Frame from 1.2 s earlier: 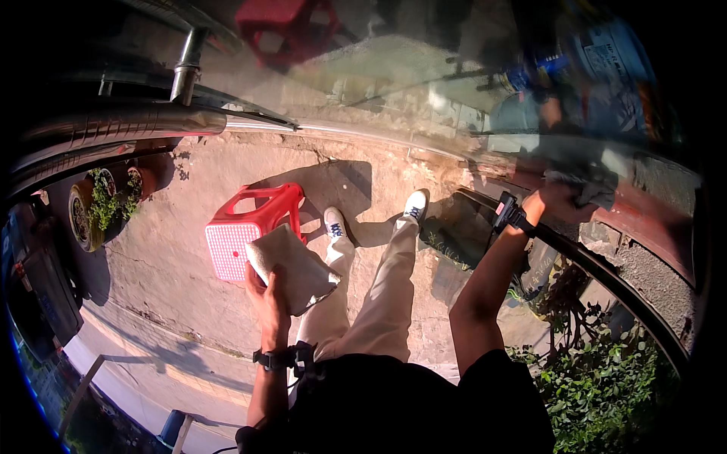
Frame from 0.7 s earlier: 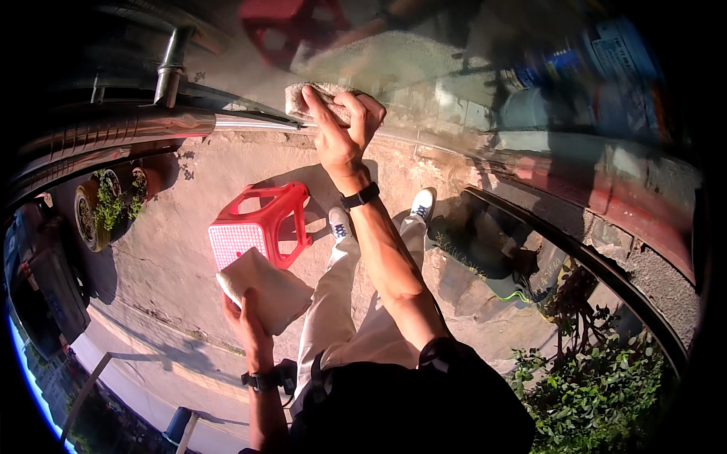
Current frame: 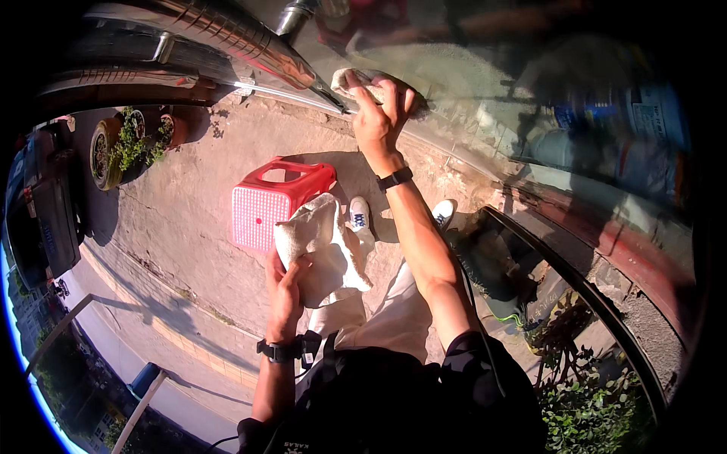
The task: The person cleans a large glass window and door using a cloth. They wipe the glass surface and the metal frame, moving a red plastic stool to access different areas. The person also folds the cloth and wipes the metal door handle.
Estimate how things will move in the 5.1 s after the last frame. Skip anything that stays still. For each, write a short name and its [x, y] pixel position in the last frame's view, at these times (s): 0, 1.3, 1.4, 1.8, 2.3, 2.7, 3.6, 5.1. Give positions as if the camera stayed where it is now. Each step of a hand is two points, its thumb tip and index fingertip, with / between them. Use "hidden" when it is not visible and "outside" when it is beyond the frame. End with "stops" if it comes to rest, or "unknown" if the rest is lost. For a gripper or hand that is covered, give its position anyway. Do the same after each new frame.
large light grey cloth: [320, 247] outside outside [603, 141] [656, 261] [641, 220] [501, 121] [317, 202]
small folded beige cloth: [361, 86] [543, 258] [542, 262] [528, 289] [571, 299] [636, 262] [534, 250] [363, 194]
left hand: [301, 260]/[292, 234] [377, 2]/outside [379, 5]/outside [603, 151]/[591, 130] [643, 278]/[661, 283] [627, 242]/[653, 250] [501, 136]/[487, 110] [313, 214]/[312, 191]
right hand: [373, 105]/[352, 79] [539, 263]/[544, 258] [539, 265]/[545, 260] [524, 292]/[531, 289] [563, 299]/[574, 297] [617, 249]/[643, 239] [527, 262]/[542, 239] [378, 218]/[372, 173]

